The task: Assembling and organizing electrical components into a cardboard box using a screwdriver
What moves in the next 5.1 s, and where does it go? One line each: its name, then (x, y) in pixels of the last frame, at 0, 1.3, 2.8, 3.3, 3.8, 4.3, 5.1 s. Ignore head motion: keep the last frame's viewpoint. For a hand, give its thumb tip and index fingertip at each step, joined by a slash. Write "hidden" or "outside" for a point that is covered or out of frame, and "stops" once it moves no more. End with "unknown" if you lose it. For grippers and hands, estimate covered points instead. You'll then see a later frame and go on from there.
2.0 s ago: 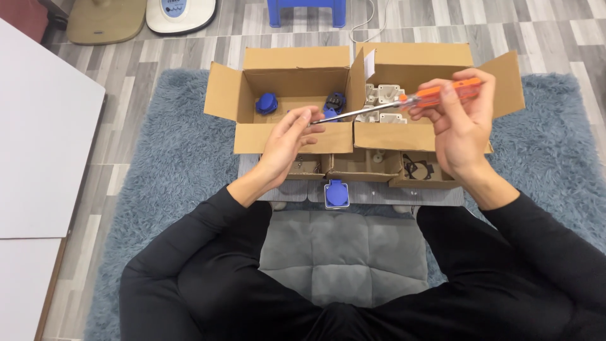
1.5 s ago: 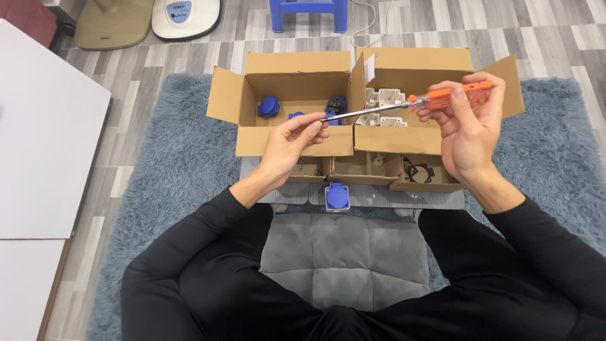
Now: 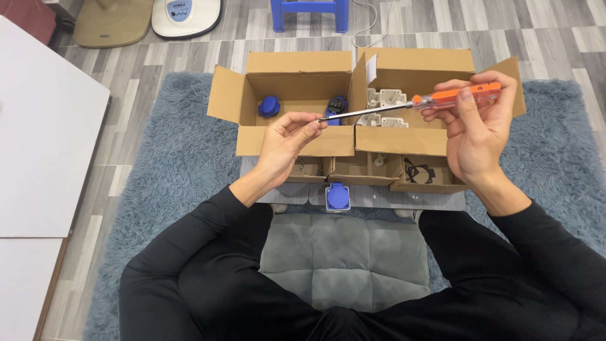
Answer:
orange-handled screwdriver: (417, 102) (391, 154) (373, 156) (358, 166) stops
small metal screw: (317, 120) (355, 189) (351, 185) (346, 190) hidden hidden hidden
left hand: (316, 127)/(314, 122) (334, 215)/(338, 194) (332, 211)/(338, 186) (332, 213)/(340, 186) stops
right hand: (464, 89)/(477, 83) (406, 146)/(419, 108) (384, 148)/(388, 115) (368, 165)/(356, 129) (351, 170)/(352, 132) (353, 172)/(351, 134) (345, 164)/(345, 130)

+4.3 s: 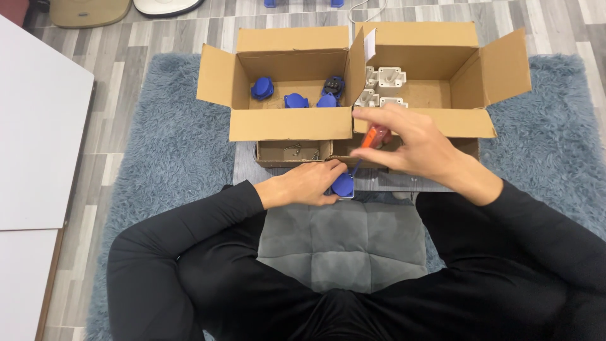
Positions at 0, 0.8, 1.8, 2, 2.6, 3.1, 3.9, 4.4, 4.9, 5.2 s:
orange-handled screwdriver: (364, 149) (363, 147) (364, 152) (364, 149) (362, 154) (364, 156) (362, 154) (378, 143) (343, 138) (341, 142)
left hand: (334, 199)/(343, 173) (334, 199)/(342, 173) (335, 198)/(342, 173) (335, 198)/(342, 172) (335, 198)/(343, 172) (335, 198)/(352, 168) (339, 199)/(348, 170) (341, 200)/(341, 169) (337, 200)/(348, 172) (324, 199)/(354, 182)
right hand: (356, 155)/(354, 115) (348, 147)/(347, 110) (368, 153)/(346, 118) (355, 150)/(351, 119) (363, 161)/(347, 130) (379, 157)/(346, 118) (362, 161)/(351, 127) (378, 138)/(399, 99) (346, 140)/(354, 121) (343, 145)/(349, 128)

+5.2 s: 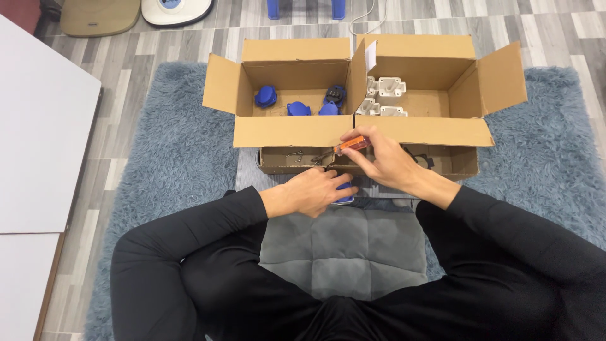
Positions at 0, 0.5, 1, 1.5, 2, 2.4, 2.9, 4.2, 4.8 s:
orange-handled screwdriver: (341, 149) (343, 151) (392, 115) (420, 99) (424, 96) (426, 97) (426, 96) (406, 133) (373, 152)
small metal screw: hidden hidden hidden hidden hidden hidden (320, 116) (351, 176) (350, 180)
left hand: (324, 206)/(354, 188) (332, 201)/(341, 177) (329, 130)/(328, 116) (320, 124)/(329, 118) (324, 132)/(331, 130) (317, 150)/(313, 152) (312, 118)/(315, 112) (343, 189)/(353, 164) (331, 200)/(333, 188)
right hand: (343, 152)/(349, 136) (346, 152)/(352, 137) (423, 100)/(438, 83) (463, 82)/(476, 77) (472, 78)/(486, 74) (469, 79)/(484, 73) (472, 78)/(487, 72) (425, 112)/(447, 77) (382, 148)/(383, 114)

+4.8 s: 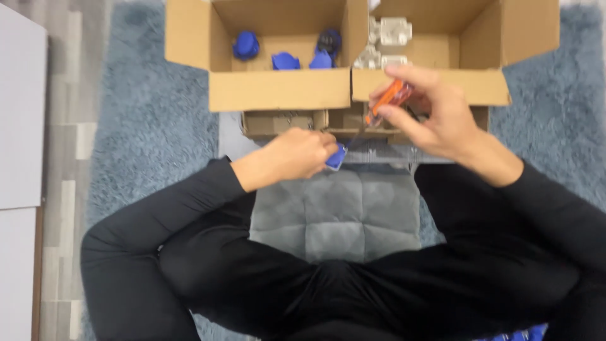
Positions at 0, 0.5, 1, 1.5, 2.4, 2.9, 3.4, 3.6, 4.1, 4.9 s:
orange-handled screwdriver: (373, 116) (365, 124) (366, 125) (367, 123) (368, 127) (372, 123) (368, 126) (371, 124) (369, 129) (367, 124)
left hand: (324, 166)/(326, 153) (328, 159)/(330, 149) (328, 170)/(335, 144) (332, 175)/(335, 146) (334, 173)/(341, 143) (337, 170)/(346, 142) stops
right hand: (384, 110)/(387, 68) (372, 128)/(372, 85) (376, 125)/(360, 74) (356, 127)/(362, 84) (380, 128)/(353, 76) (358, 126)/(356, 87) (363, 134)/(355, 101) (355, 131)/(356, 89) (367, 134)/(357, 97) (361, 128)/(359, 92)

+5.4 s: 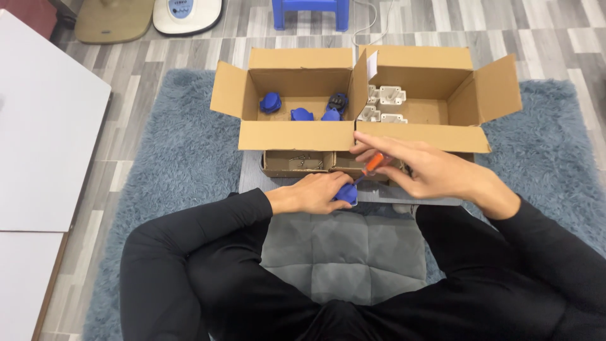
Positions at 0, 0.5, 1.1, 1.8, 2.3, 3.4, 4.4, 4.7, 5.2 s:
orange-handled screwdriver: (370, 168) (369, 165) (366, 161) (371, 144) (340, 151) (409, 116) (421, 104) stops
blue-capped socket with white base: (346, 194) (343, 193) (344, 194) (343, 195) (344, 198) (332, 186) stops
small metal screw: hidden hidden hidden hidden hidden (319, 146) (325, 122) stops
left hand: (349, 206)/(351, 183) (349, 208)/(346, 184) (348, 207)/(344, 183) (345, 209)/(349, 181) (325, 208)/(361, 191) (325, 127)/(323, 109) (321, 130)/(324, 125) (320, 128)/(328, 123) (324, 131)/(328, 124)
right hand: (381, 170)/(355, 136) (373, 173)/(351, 135) (364, 169)/(355, 129) (387, 138)/(397, 112) (343, 160)/(345, 144) (449, 100)/(455, 92) (468, 92)/(475, 84) (469, 96)/(480, 84) (475, 100)/(490, 78)

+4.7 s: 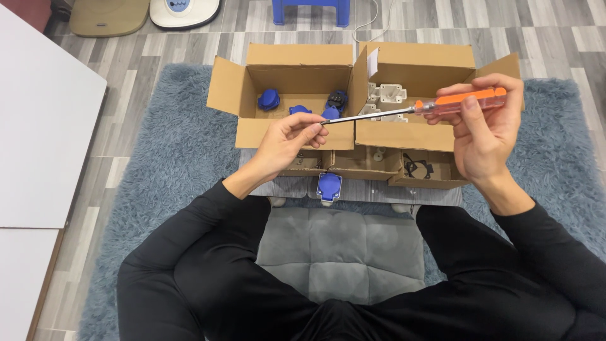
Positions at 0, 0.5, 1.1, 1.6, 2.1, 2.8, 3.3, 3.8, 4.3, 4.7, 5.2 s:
orange-handled screwdriver: (419, 107) (422, 110) (413, 116) (398, 149) (382, 146) (356, 155) (357, 156) (354, 157) (356, 162) (356, 158) (351, 163)
small metal screw: (322, 123) (324, 124) (322, 130) (351, 190) (346, 175) (341, 178) hidden hidden hidden hidden hidden
left hand: (317, 128)/(325, 123) (321, 131)/(326, 124) (319, 135)/(322, 129) (340, 201)/(345, 180) (328, 205)/(320, 182) (329, 202)/(329, 180) (326, 206)/(332, 178) stops
right hand: (468, 98)/(480, 86) (474, 103)/(490, 80) (454, 116)/(480, 87) (420, 133)/(429, 94) (398, 133)/(405, 102) (371, 152)/(361, 115) (345, 162)/(346, 122) (350, 162)/(342, 131) (370, 162)/(341, 125) (343, 160)/(340, 122) (353, 165)/(334, 130)

